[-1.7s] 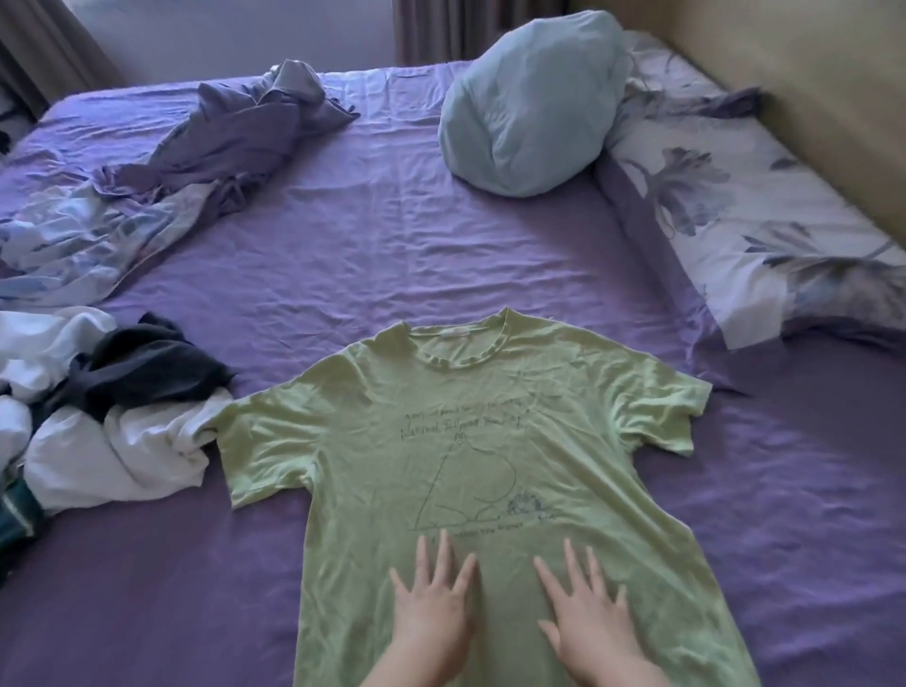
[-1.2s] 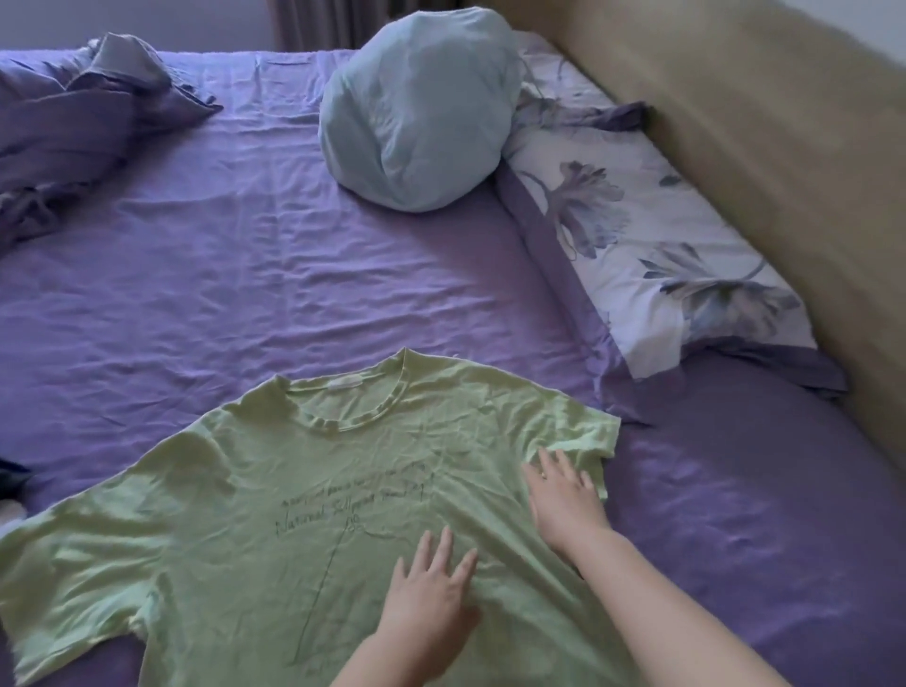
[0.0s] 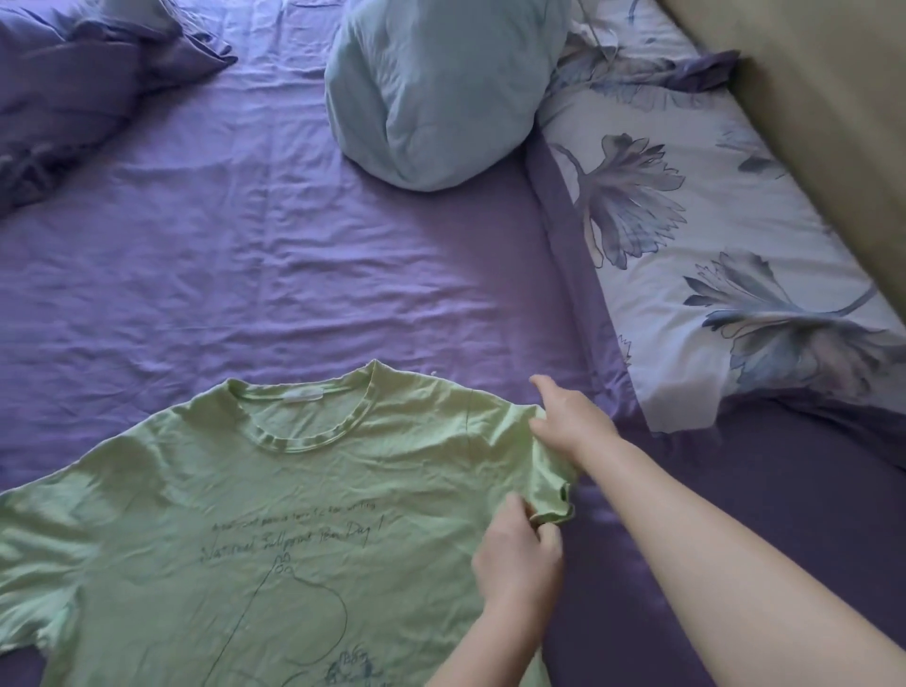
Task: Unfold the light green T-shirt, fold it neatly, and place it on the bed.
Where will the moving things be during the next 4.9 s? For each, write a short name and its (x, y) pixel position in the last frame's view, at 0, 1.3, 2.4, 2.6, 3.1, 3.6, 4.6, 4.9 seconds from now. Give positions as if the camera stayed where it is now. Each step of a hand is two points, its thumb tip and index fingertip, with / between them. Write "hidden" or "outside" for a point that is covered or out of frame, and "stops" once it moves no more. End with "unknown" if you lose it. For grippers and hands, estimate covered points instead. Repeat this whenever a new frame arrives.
light green T-shirt: (290, 602) (292, 648) (221, 652) (248, 640) (341, 619) (352, 636) stops
left hand: (540, 515)/(533, 518) (260, 569)/(279, 540) (4, 496)/(21, 436) (50, 494)/(78, 439) (147, 567)/(170, 501) (171, 593)/(175, 496) outside outside
right hand: (538, 414)/(532, 377) (332, 561)/(341, 499) outside outside/(21, 554) (177, 564)/(219, 509) (181, 596)/(213, 525) outside outside

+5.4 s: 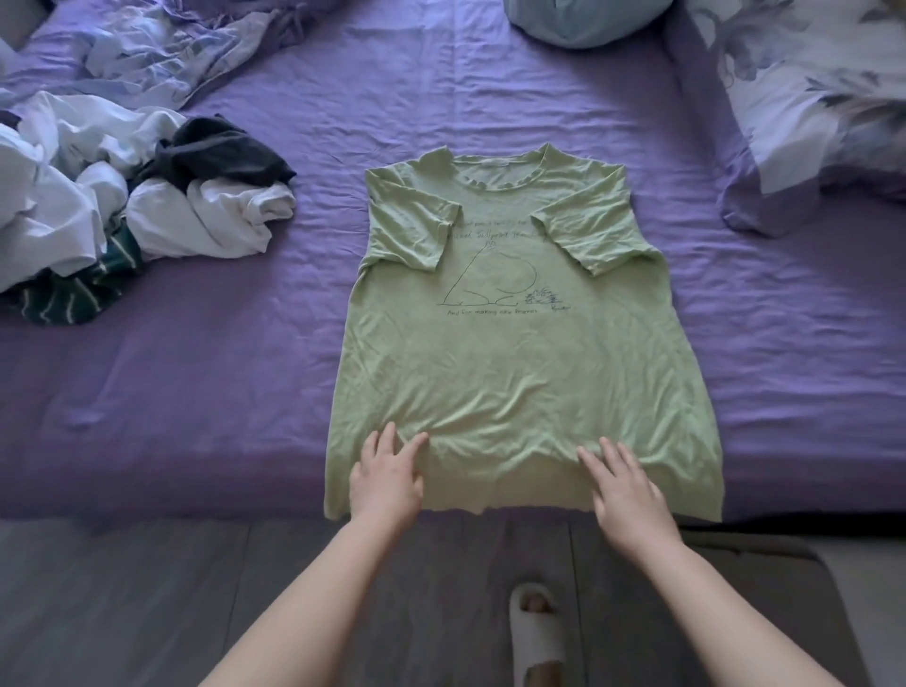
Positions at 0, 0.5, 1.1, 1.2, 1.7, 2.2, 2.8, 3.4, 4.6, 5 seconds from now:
light green T-shirt: (517, 333) (517, 333) (507, 335) (504, 336) (516, 318) (498, 290) (504, 241) (503, 225) (500, 204) (500, 204)
left hand: (417, 469)/(422, 427) (365, 472)/(317, 455) (373, 470)/(350, 484) (386, 464)/(366, 478) (376, 316)/(386, 301) (382, 263)/(373, 262) (359, 159)/(364, 188) (385, 159)/(375, 160) (558, 225)/(555, 221) (637, 283)/(655, 273)
right hand: (596, 484)/(579, 437) (666, 490)/(640, 456) (676, 482)/(684, 478) (661, 476)/(671, 484) (647, 330)/(637, 330) (607, 272)/(614, 263) (631, 143)/(637, 159) (610, 164)/(615, 167) (592, 182)/(596, 163) (615, 190)/(629, 156)

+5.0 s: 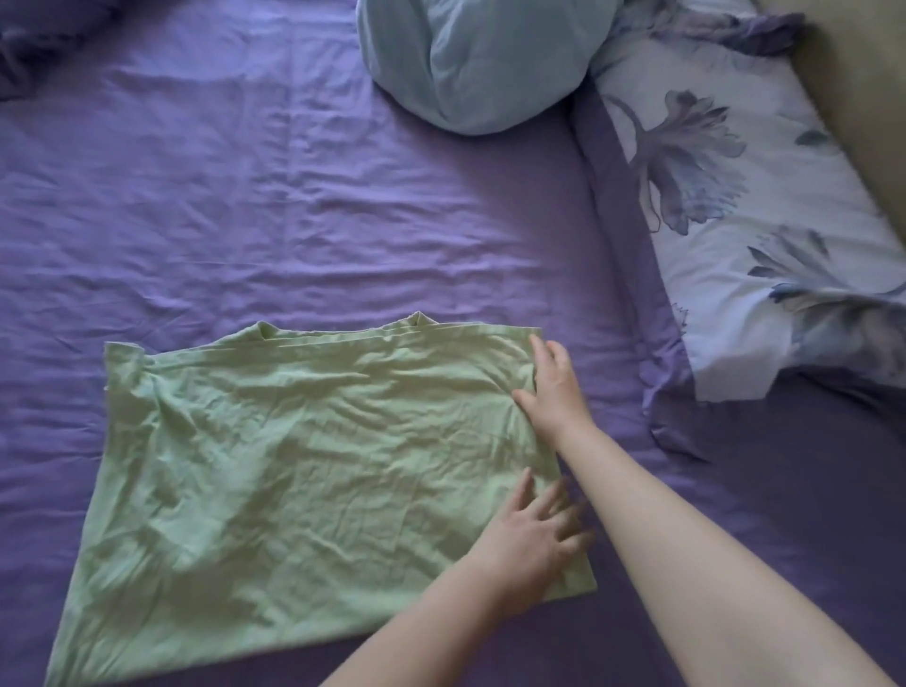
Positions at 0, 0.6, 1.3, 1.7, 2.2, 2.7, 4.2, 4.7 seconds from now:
light green T-shirt: (326, 489) (307, 493) (190, 515) (192, 503) (218, 500) (218, 500) (219, 448) (225, 445)
left hand: (545, 579)/(569, 544) (452, 569)/(437, 582) outside (56, 647)/(47, 652) (142, 531)/(158, 462) (123, 604)/(123, 545) (87, 399)/(83, 389) (212, 450)/(212, 401)
right hand: (514, 391)/(532, 335) (465, 390)/(476, 349) (111, 433)/(122, 371) (140, 518)/(103, 455) (265, 528)/(297, 504) outside/(265, 616) (317, 368)/(324, 349) (246, 421)/(278, 391)

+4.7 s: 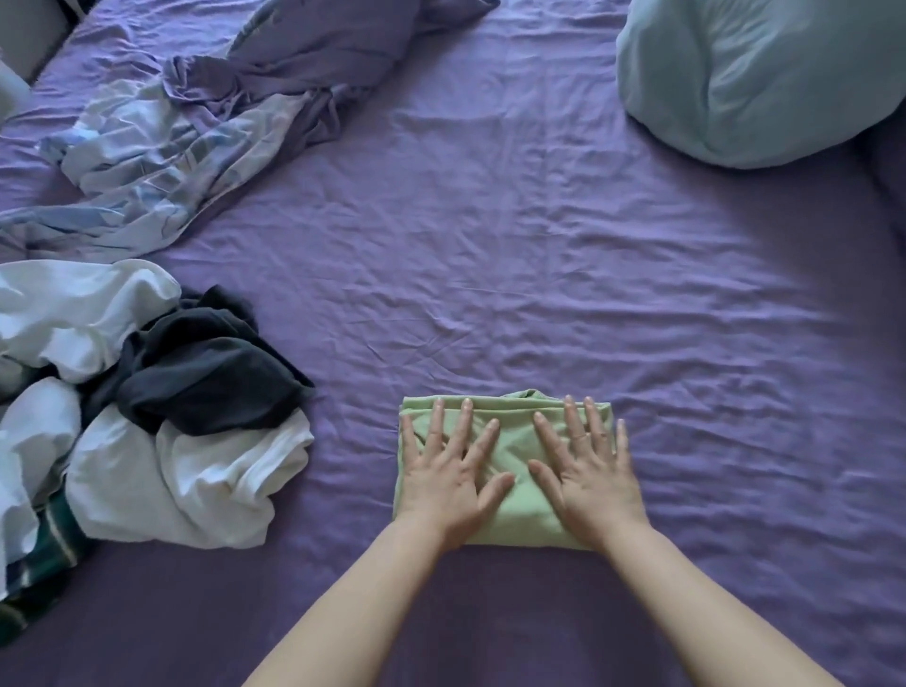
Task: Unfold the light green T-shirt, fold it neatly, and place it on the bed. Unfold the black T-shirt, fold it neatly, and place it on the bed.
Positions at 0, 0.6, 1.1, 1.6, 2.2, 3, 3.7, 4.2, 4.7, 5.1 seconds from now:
light green T-shirt: (512, 470) (506, 470) (593, 533) outside outside outside outside hidden hidden hidden
black T-shirt: (210, 368) (210, 368) (210, 368) (210, 368) (210, 368) (210, 368) (210, 368) (210, 368) (210, 368) (25, 404)
left hand: (508, 474)/(493, 423) (454, 458)/(429, 414) (550, 545)/(533, 477) outside outside outside outside/(540, 652) (122, 631)/(126, 563) (153, 535)/(162, 467) (111, 502)/(71, 397)
right hand: (534, 451)/(544, 421) (570, 484)/(579, 433) (722, 577)/(693, 500) outside outside outside outside/(664, 633) (225, 597)/(241, 531) (199, 469)/(221, 422) (76, 416)/(61, 400)

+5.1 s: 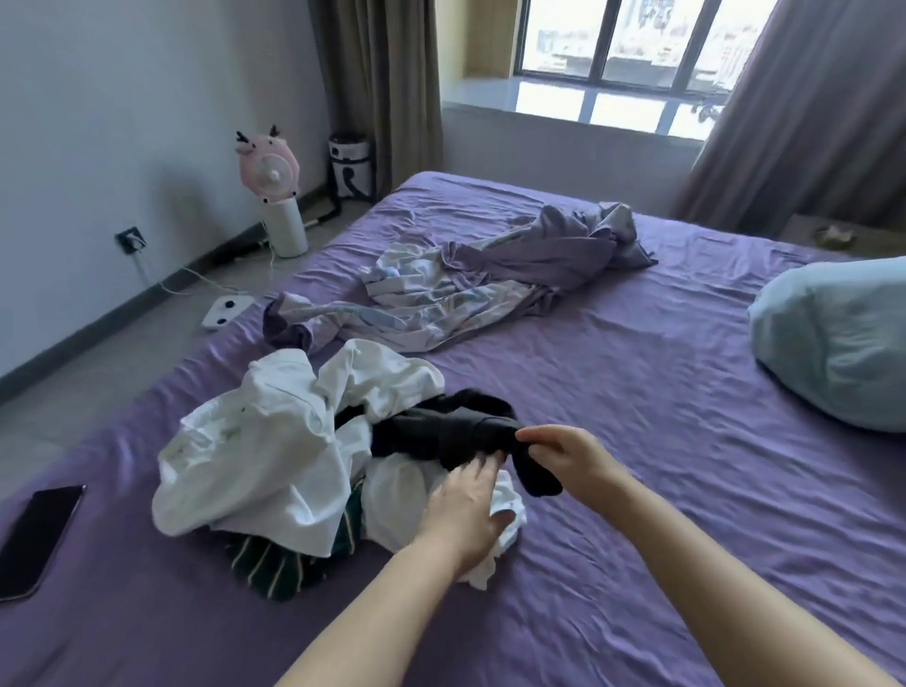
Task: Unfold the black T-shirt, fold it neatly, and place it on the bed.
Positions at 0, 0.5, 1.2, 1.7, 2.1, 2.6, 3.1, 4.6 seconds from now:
black T-shirt: (464, 432) (568, 506) (508, 481) (640, 479) outside hidden hidden hidden
left hand: (513, 502)/(499, 437) (575, 489)/(546, 433) (532, 516)/(540, 497) (633, 459)/(633, 458) outside unknown
right hand: (534, 449)/(515, 438) (711, 423)/(682, 406) (581, 548)/(590, 514) (737, 475)/(737, 463) outside unknown

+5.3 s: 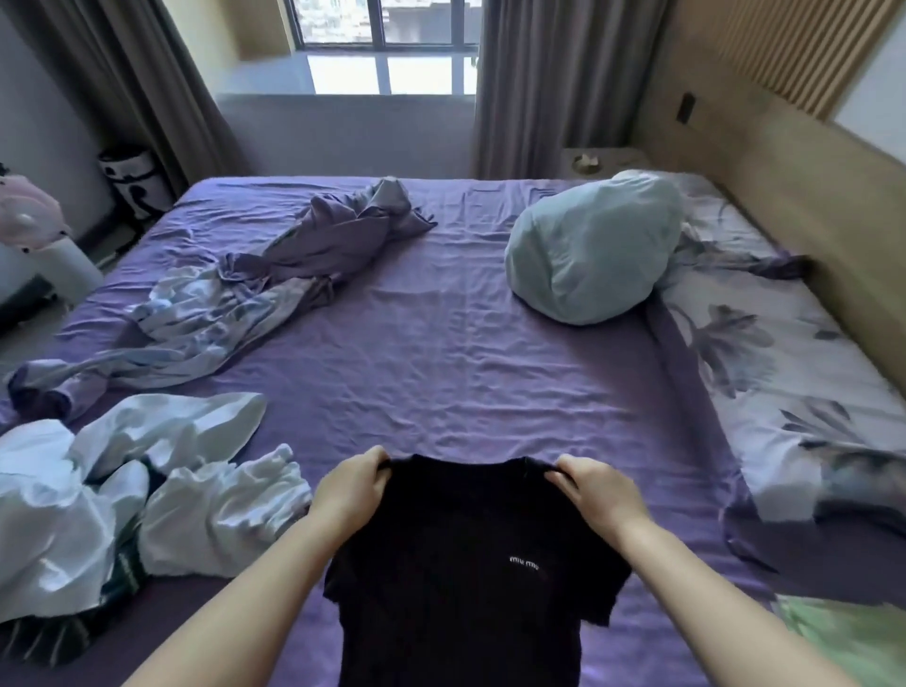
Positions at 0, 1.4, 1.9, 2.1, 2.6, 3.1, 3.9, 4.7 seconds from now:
black T-shirt: (467, 581) (467, 532) (464, 582) (464, 582) (464, 582) (464, 582) (464, 582) (460, 548)
left hand: (388, 465)/(385, 468) (380, 447)/(379, 432) (475, 589)/(474, 560) (454, 682)/(459, 631) outside outside (531, 533)/(543, 506) (569, 450)/(578, 448)
right hand: (548, 467)/(564, 480) (553, 475)/(546, 437) (490, 580)/(494, 553) (482, 659)/(486, 624) outside outside (567, 520)/(580, 493) (569, 532)/(585, 516)

